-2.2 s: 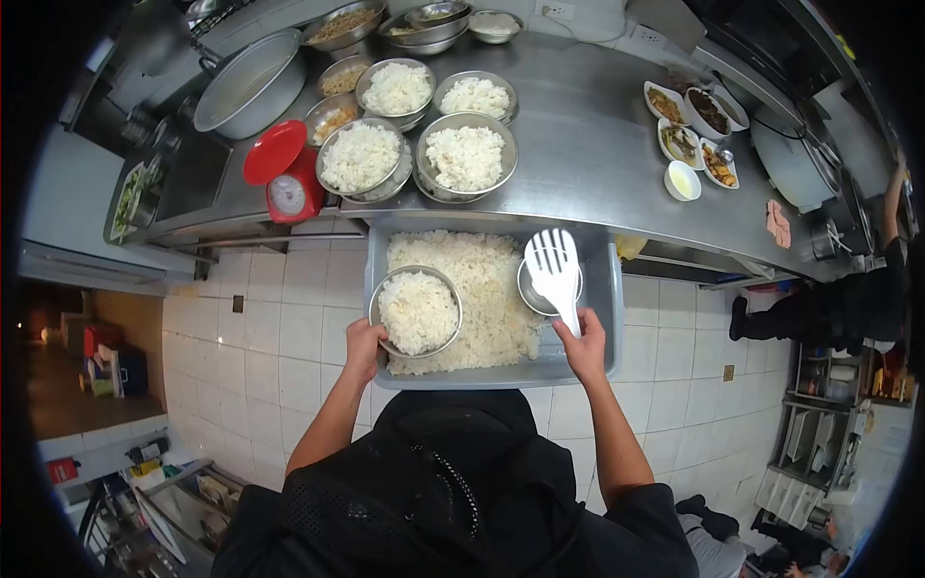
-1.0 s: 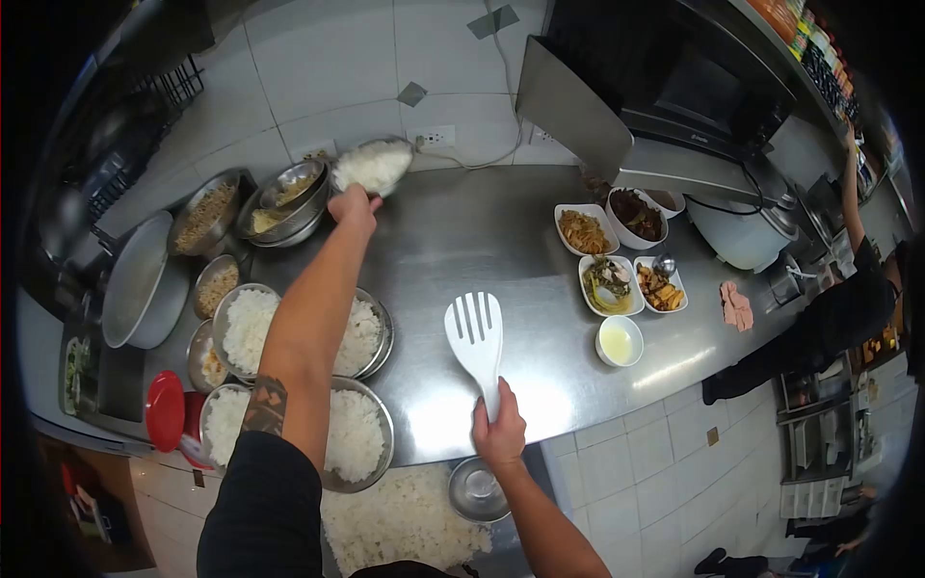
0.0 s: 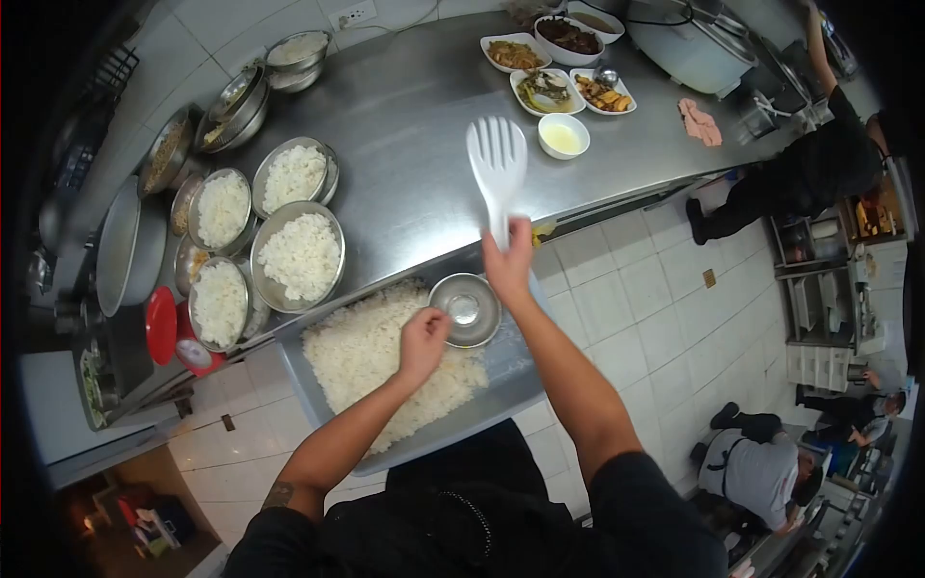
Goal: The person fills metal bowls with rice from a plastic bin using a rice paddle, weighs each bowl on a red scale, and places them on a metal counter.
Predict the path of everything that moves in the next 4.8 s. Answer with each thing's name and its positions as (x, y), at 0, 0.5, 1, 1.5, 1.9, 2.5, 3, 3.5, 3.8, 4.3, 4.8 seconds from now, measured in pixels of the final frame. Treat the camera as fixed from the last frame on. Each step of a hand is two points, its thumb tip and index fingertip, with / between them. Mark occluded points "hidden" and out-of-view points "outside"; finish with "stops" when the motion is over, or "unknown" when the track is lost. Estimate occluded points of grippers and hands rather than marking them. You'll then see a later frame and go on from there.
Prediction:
white slotted rice paddle: (497, 173) (481, 400) (433, 391) (399, 416) (364, 402) (413, 372) (408, 393) (359, 416) (347, 453) (366, 380) (371, 390)
metal bowl: (464, 311) (463, 312) (329, 417) (284, 429) (340, 404) (337, 446) (308, 431) (348, 415) (361, 429) (344, 446) (336, 445)
left hand: (449, 320)/(446, 319) (435, 320)/(427, 305) (309, 436)/(291, 415) (290, 459)/(285, 462) (330, 427)/(325, 426) (331, 467)/(327, 474) (307, 451)/(305, 458) (338, 435)/(340, 434) (349, 452)/(351, 446) (336, 471)/(336, 470) (327, 470)/(327, 469)
right hand: (489, 232)/(502, 222) (520, 427)/(522, 412) (450, 398)/(449, 387) (400, 416)/(400, 407) (392, 424)/(383, 408) (425, 381)/(426, 368) (417, 405)/(416, 398) (403, 450)/(385, 423) (386, 467)/(371, 447) (390, 387)/(381, 371) (399, 393)/(400, 387)

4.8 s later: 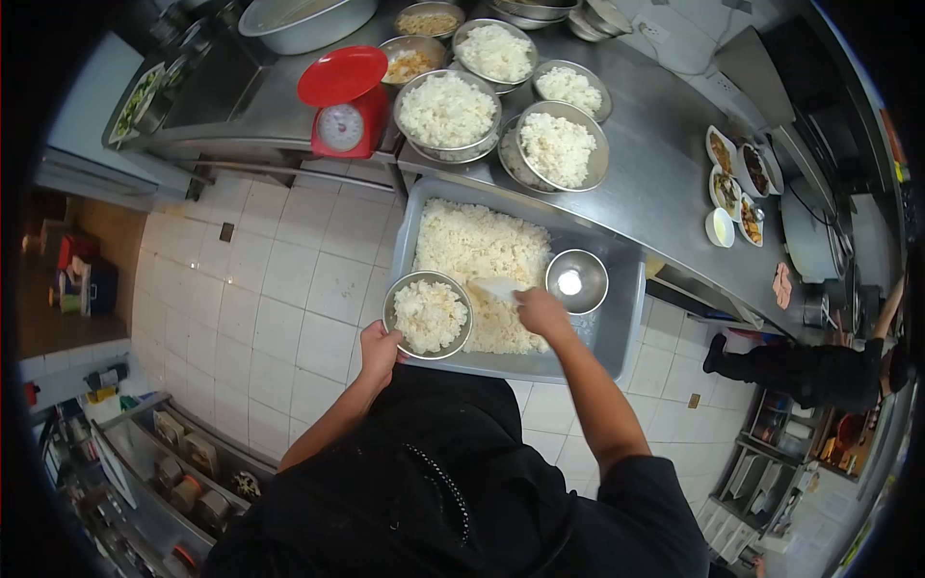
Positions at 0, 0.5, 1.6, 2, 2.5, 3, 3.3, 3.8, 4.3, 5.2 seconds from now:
white slotted rice paddle: (499, 289) (496, 316) (501, 275) (489, 315) (489, 305) (499, 331) (543, 336) (516, 328) (511, 326) (479, 299)
metal bowl: (429, 315) (427, 307) (422, 307) (424, 308) (424, 308) (428, 305) (432, 307) (427, 304) (409, 308) (461, 288)
left hand: (400, 333)/(400, 332) (400, 327)/(402, 322) (395, 329)/(395, 325) (397, 329)/(396, 326) (398, 331)/(397, 325) (401, 326)/(400, 321) (403, 328)/(404, 323) (399, 325)/(398, 321) (380, 331)/(379, 326) (438, 306)/(435, 310)
right hand: (528, 308)/(525, 305) (519, 324)/(519, 320) (516, 304)/(516, 295) (502, 342)/(508, 328) (498, 338)/(504, 320) (520, 352)/(514, 353) (571, 356)/(562, 351) (544, 347)/(538, 331) (526, 348)/(520, 335) (489, 369)/(492, 332)

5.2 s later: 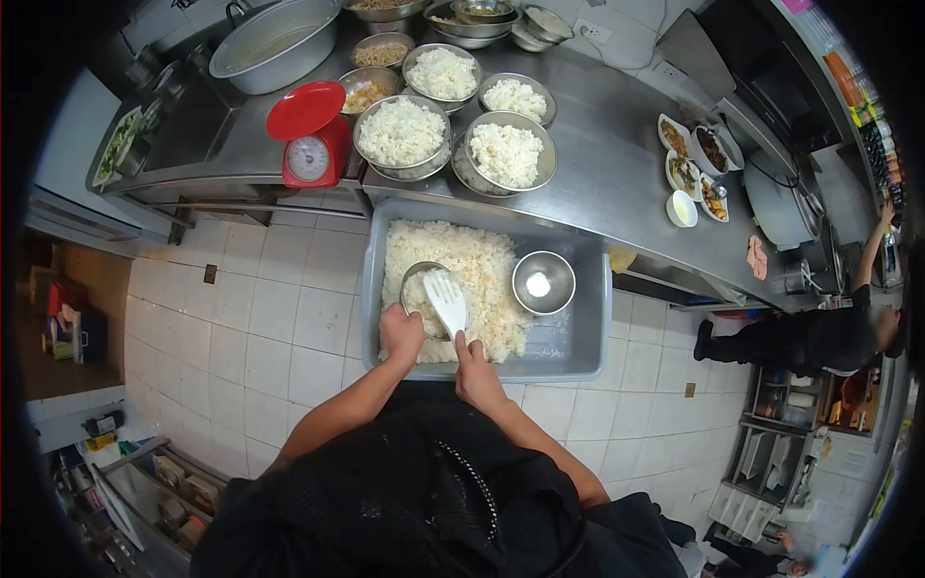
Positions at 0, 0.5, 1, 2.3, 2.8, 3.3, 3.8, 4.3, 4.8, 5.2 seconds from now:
white slotted rice paddle: (448, 303) (442, 322) (500, 310) (446, 308) (492, 299) (471, 342) (483, 346) (477, 343) (478, 346) (493, 308)
metal bowl: (431, 296) (443, 296) (425, 309) (420, 287) (408, 273) (293, 111) (292, 104) stops
left hand: (411, 315)/(409, 320) (418, 313)/(417, 315) (400, 324)/(397, 326) (391, 302)/(387, 302) (374, 290)/(373, 284) (266, 145)/(262, 144) (272, 125)/(269, 127) (269, 125)/(267, 131) (256, 123)/(259, 136) (263, 122)/(267, 131)
right hand: (466, 370)/(463, 334) (479, 381)/(473, 350) (524, 363)/(522, 347) (482, 359)/(475, 332) (526, 359)/(523, 325) (479, 378)/(488, 359) (484, 382)/(495, 365) (481, 381)/(491, 363) (483, 383)/(491, 366) (502, 348)/(505, 337)

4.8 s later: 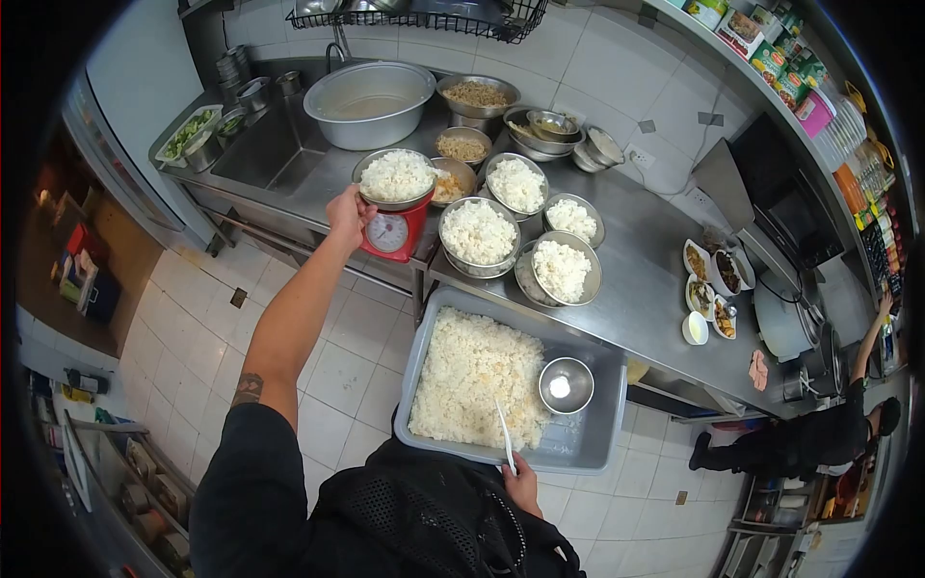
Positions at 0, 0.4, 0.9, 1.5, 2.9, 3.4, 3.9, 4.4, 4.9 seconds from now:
white slotted rice paddle: (504, 432) (524, 401) (460, 371) (447, 402) (538, 378) (517, 398) (589, 389) (662, 297) (643, 290)
metal bowl: (395, 179) (399, 180) (400, 181) (398, 181) (455, 349) (504, 386) (542, 395) (592, 359) (607, 194)
left hand: (359, 183)/(359, 197) (364, 184)/(365, 194) (373, 182)/(363, 194) (361, 187)/(352, 201) (420, 354)/(418, 359) (472, 387)/(468, 391) (512, 384)/(508, 386) (569, 341)/(564, 340) (590, 190)/(585, 179)
right hand: (504, 464)/(513, 451) (526, 437)/(529, 428) (478, 395)/(481, 378) (464, 423)/(456, 418) (539, 420)/(547, 399) (531, 452)/(536, 420) (598, 439)/(613, 410) (664, 337)/(674, 321) (647, 327)/(655, 320)

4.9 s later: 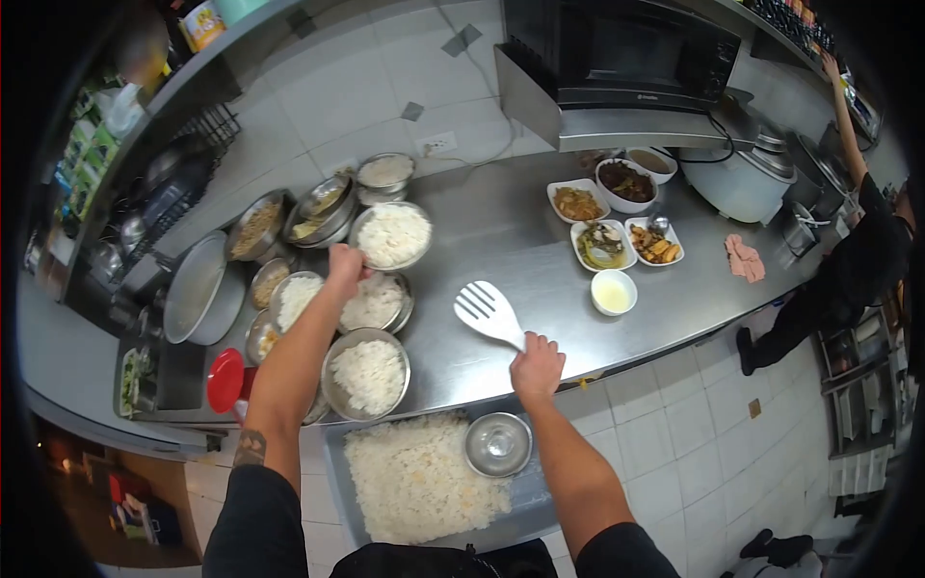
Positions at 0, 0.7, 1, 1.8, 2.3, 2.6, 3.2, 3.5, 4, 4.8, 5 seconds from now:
white slotted rice paddle: (491, 315) (489, 318) (536, 426) (480, 521) (415, 518) (414, 529) (404, 525) (381, 503) (413, 519) (425, 515) (421, 517)
metal bowl: (392, 236) (375, 244) stops
metal bowl: (499, 444) (499, 444) (498, 444) (452, 472) (318, 534) (299, 528) (333, 489) (388, 495) (380, 509) (333, 530) (326, 522)
left hand: (364, 254)/(356, 244) (448, 362)/(444, 354) (486, 470)/(479, 450) (413, 491)/(410, 490) (308, 555)/(310, 568) (290, 549)/(291, 561) (315, 515)/(311, 520) (369, 514)/(368, 518) (355, 525)/(357, 526) (315, 548)/(313, 554) (310, 541)/(307, 550)
right hand: (524, 354)/(530, 338) (521, 355)/(527, 337) (536, 465)/(537, 465) (506, 537)/(505, 525) (434, 523)/(437, 518) (433, 532)/(435, 526) (414, 531)/(415, 533) (416, 539)/(406, 517) (453, 541)/(447, 528) (438, 522)/(441, 514) (435, 526)/(439, 525)

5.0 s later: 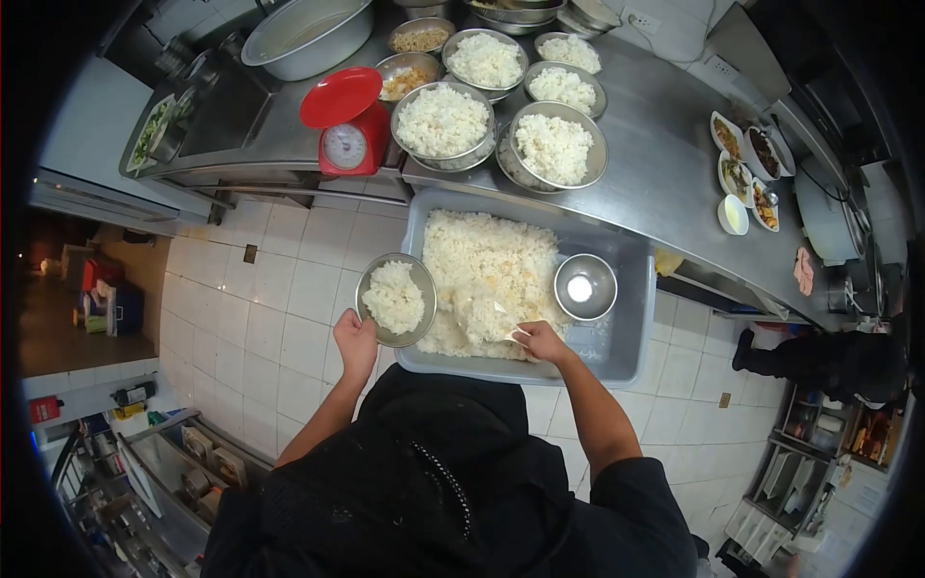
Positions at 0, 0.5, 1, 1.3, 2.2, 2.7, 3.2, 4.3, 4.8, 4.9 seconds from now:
white slotted rice paddle: (499, 325) (499, 303) (538, 320) (503, 319) (481, 302) (484, 331) (488, 334) (529, 321) (495, 324) (497, 326)
metal bowl: (396, 299) (479, 295) (454, 306) (412, 328) (465, 298) (475, 299) (467, 311) (334, 117) (330, 90) (332, 91)
left hand: (369, 320)/(363, 331) (455, 306)/(453, 313) (427, 317)/(426, 322) (384, 345)/(380, 347) (438, 308)/(436, 316) (442, 307)/(441, 312) (436, 318)/(436, 320) (311, 152)/(303, 147) (308, 112)/(302, 114) (310, 113)/(303, 117)
right hand: (515, 339)/(511, 340) (517, 358)/(516, 321) (576, 359)/(571, 342) (523, 335)/(523, 328) (496, 370)/(493, 329) (522, 391)/(511, 353) (524, 388)/(515, 356) (548, 349)/(553, 336) (513, 341)/(517, 337) (514, 341)/(517, 336)

